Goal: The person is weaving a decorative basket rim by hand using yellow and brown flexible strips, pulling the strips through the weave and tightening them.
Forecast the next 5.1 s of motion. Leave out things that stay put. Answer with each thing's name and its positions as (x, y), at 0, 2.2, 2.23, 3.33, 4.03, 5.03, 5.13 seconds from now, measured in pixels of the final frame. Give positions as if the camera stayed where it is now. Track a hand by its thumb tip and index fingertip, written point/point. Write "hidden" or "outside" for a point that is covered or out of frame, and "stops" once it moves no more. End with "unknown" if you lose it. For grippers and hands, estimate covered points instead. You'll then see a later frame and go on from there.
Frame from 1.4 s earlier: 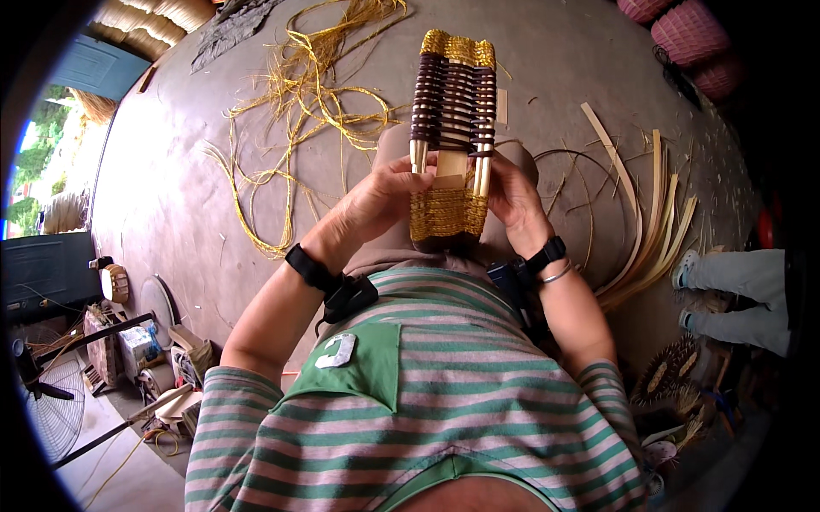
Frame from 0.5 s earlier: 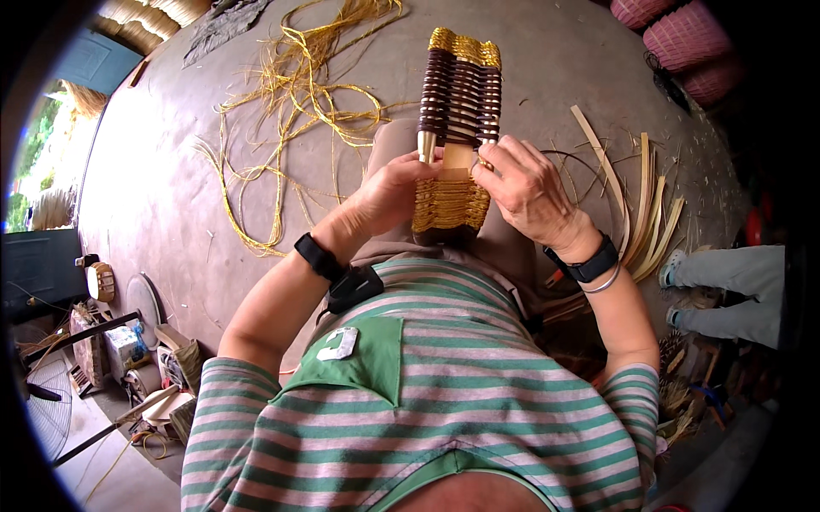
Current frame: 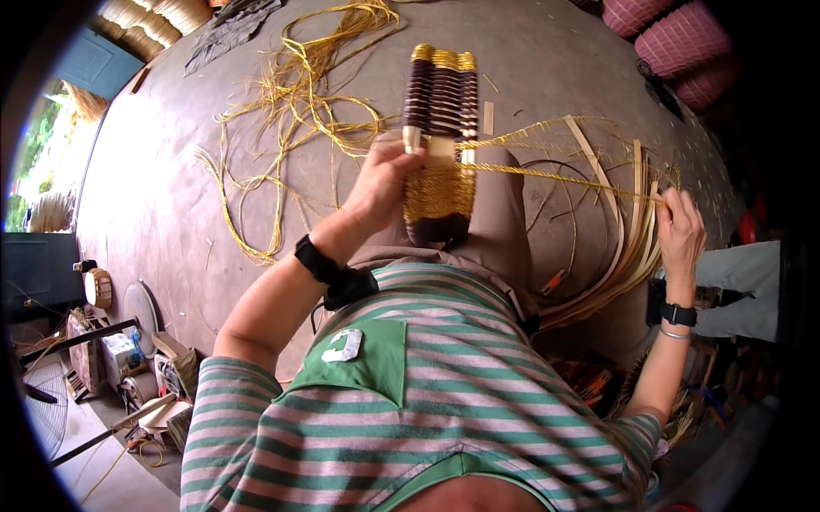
gold and brown woven basket rim: (441, 143) (455, 129) (455, 129) (466, 134) (461, 139) (471, 139) (481, 142)
gold twisted weaving strip: (570, 179) (541, 157) (540, 157) (476, 161) (519, 81) (623, 128) (630, 147)
left hand: (433, 150)/(445, 151) (444, 166)/(467, 166) (445, 167)/(469, 167) (472, 166)/(472, 155) (459, 160)/(463, 150) (468, 162)/(472, 156) (479, 165)/(482, 157)
right hand: (655, 207)/(656, 202) (487, 161)/(470, 156) (485, 162)/(468, 156) (490, 169)/(482, 164) (542, 111)/(558, 93) (739, 86)/(738, 92) (746, 126)/(752, 133)

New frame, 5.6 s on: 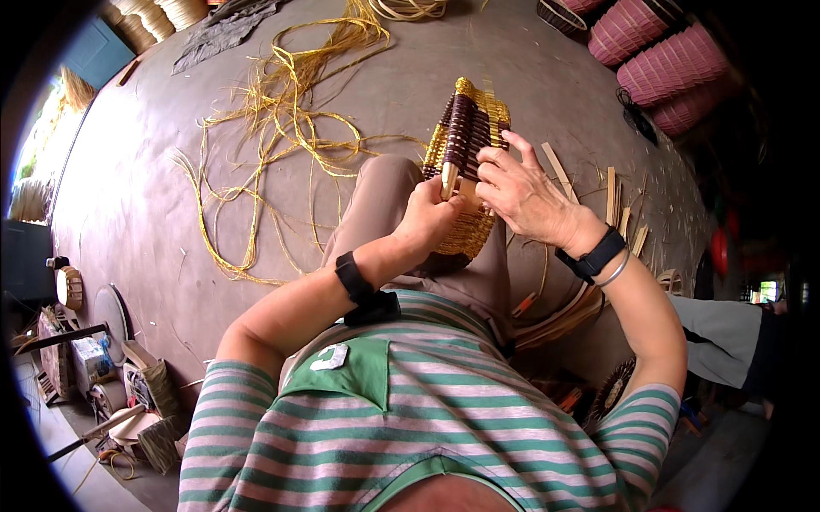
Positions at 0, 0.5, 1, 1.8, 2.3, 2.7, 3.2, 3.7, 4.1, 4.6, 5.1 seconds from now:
gold and brown woven basket rim: (468, 172) (465, 169) (462, 167) (459, 170) (461, 170) (461, 169) (462, 172) (456, 170) (456, 170) (462, 172) (449, 157)
gold twisted weaving strip: (493, 211) (462, 197) (467, 182) (474, 173) (489, 178) (487, 181) (403, 185) (310, 186) (319, 180) (380, 171) (383, 142)
left hand: (467, 199)/(469, 191) (470, 201)/(468, 189) (461, 193)/(458, 186) (448, 180)/(455, 186) (431, 181)/(447, 182) (434, 183)/(458, 183) (383, 149)/(379, 168) (206, 162)/(209, 181) (291, 160)/(344, 168) (423, 182)/(442, 188) (407, 170)/(431, 173)
right hand: (495, 193)/(483, 192) (471, 193)/(463, 192) (477, 172)/(483, 172) (491, 157)/(489, 152) (463, 200)/(458, 190) (457, 203)/(454, 190) (459, 204)/(456, 189) (455, 203)/(455, 199) (458, 191)/(457, 195) (482, 202)/(491, 193) (428, 189)/(437, 180)

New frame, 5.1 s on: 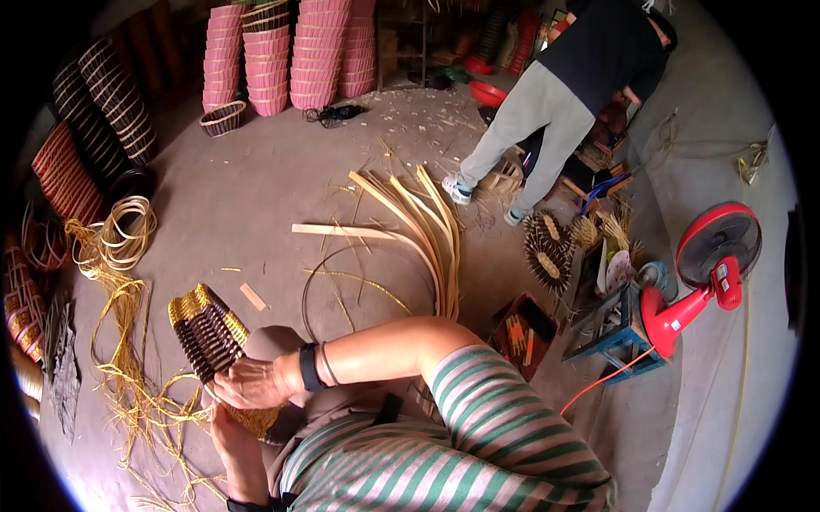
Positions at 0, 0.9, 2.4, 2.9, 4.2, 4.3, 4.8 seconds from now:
gold and brown woven basket rim: (224, 358) (225, 357) (226, 371) (226, 371) (234, 359) (231, 362) (219, 380)
gold twisted weaving strip: (186, 402) (191, 410) (208, 424) (198, 421) (207, 321) (171, 297) (160, 408)
left hand: (217, 396)/(229, 379) (221, 403)/(224, 390) (225, 399)/(236, 400) (237, 398)/(229, 400) (235, 380)/(230, 384) (232, 381)/(226, 388) (223, 396)/(220, 412)
right hand: (232, 398)/(230, 386) (232, 396)/(228, 393) (250, 356)/(250, 378) (229, 350)/(227, 342) (205, 314)/(208, 328) (187, 336)/(197, 348) (187, 392)/(196, 390)

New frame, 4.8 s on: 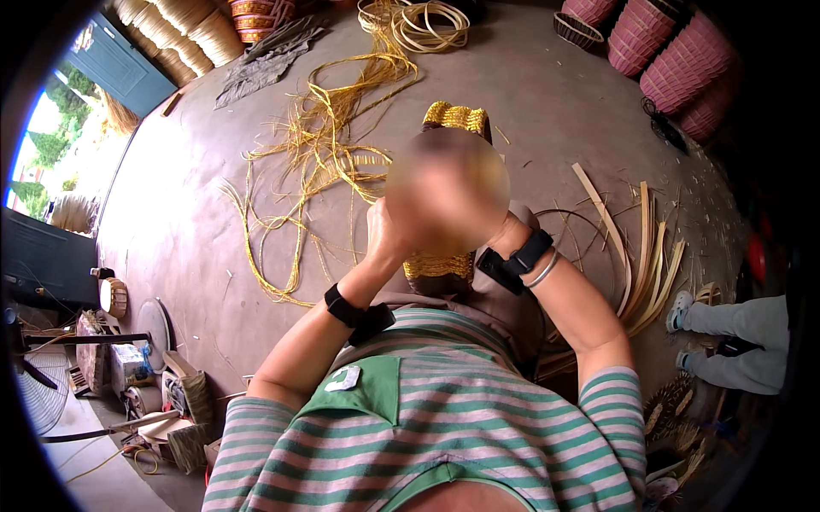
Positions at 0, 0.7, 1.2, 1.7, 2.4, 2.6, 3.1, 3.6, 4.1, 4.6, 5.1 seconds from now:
gold twisted weaving strip: (378, 160) (382, 192) (351, 219) (362, 214) (536, 264) (544, 252) (524, 211) (492, 205) (499, 203) (477, 234) (473, 228)
left hand: (433, 211)/(412, 217) (424, 218)/(414, 227) (414, 231)/(410, 239) (415, 241)/(415, 249) (413, 235)/(421, 229) (420, 236)/(429, 228) (434, 232)/(448, 224) (431, 230)/(440, 229) (428, 234)/(435, 228) (427, 238)/(439, 231) (438, 230)/(452, 223)
right hand: (421, 177)/(429, 185) (418, 205)/(419, 203) (428, 223)/(414, 216) (416, 239)/(399, 243) (617, 257)/(606, 256) (643, 236)/(617, 243) (492, 214)/(478, 214) (476, 223)/(460, 221) (477, 218)/(462, 217) (486, 231)/(475, 236) (474, 238)/(465, 234)

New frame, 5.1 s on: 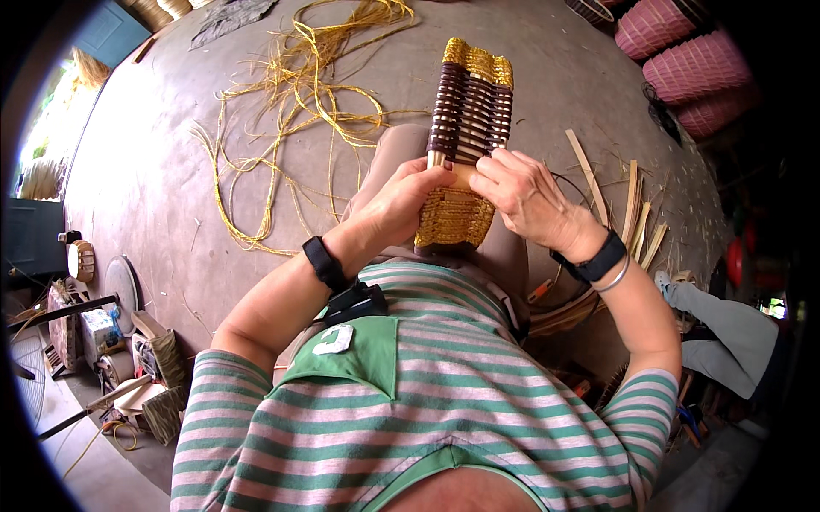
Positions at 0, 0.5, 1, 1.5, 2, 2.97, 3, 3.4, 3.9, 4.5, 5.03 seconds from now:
gold and brown woven basket rim: (466, 145) (465, 152) (468, 152) (460, 152) (466, 144) (481, 98) (480, 99) (465, 93) stops
gold twisted weaving strip: (493, 179) (490, 179) (488, 181) (583, 207) (533, 186) (520, 153) (517, 153) (515, 149) (513, 144) (507, 125) (538, 85)
left hand: (452, 176)/(466, 171) (456, 170)/(468, 167) (457, 170)/(470, 166) (450, 171)/(457, 164) (452, 168)/(466, 168) (462, 130)/(475, 132) (462, 130)/(474, 131) (452, 126)/(466, 130) (451, 129)/(471, 141) (456, 132)/(478, 142) (452, 125)/(466, 131)
right hand: (493, 190)/(484, 185) (512, 198)/(498, 187) (502, 197)/(493, 190) (688, 244)/(694, 242) (531, 187)/(506, 184) (503, 143)/(492, 144) (487, 135)/(474, 137) (463, 122)/(446, 115) (492, 143)/(477, 141) (509, 143)/(493, 139) (482, 145)/(488, 143)

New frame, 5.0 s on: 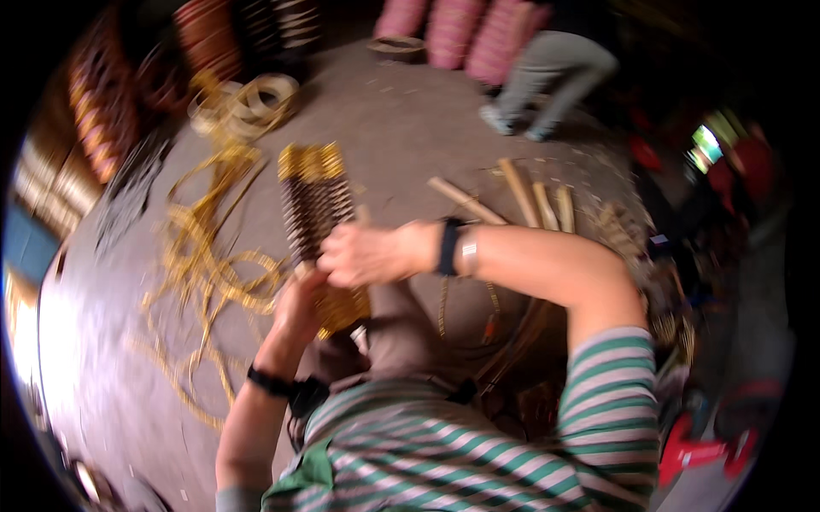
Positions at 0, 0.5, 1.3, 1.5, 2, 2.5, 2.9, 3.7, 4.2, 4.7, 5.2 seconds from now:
gold twisted weaving strip: (363, 200) (363, 148) (419, 233) (410, 236) (392, 249) (373, 263) (354, 256) (393, 243) (416, 236) (346, 224) (372, 221)
left hand: (322, 271)/(335, 267) (311, 264)/(320, 257) (317, 266)/(327, 262) (324, 272)/(325, 268) (335, 259)/(338, 266) (321, 243)/(343, 255) (326, 249)/(343, 257) (334, 260)/(330, 253) (319, 266)/(321, 257) (315, 268)/(320, 256) (313, 260)/(335, 250)
right hand: (351, 275)/(355, 270) (384, 173)/(386, 164) (354, 263)/(359, 258) (336, 264)/(345, 261) (323, 262)/(328, 245) (351, 247)/(360, 241) (334, 252)/(347, 261) (342, 258)/(350, 259) (333, 277)/(333, 270) (366, 217)/(370, 218) (352, 256)/(345, 257)

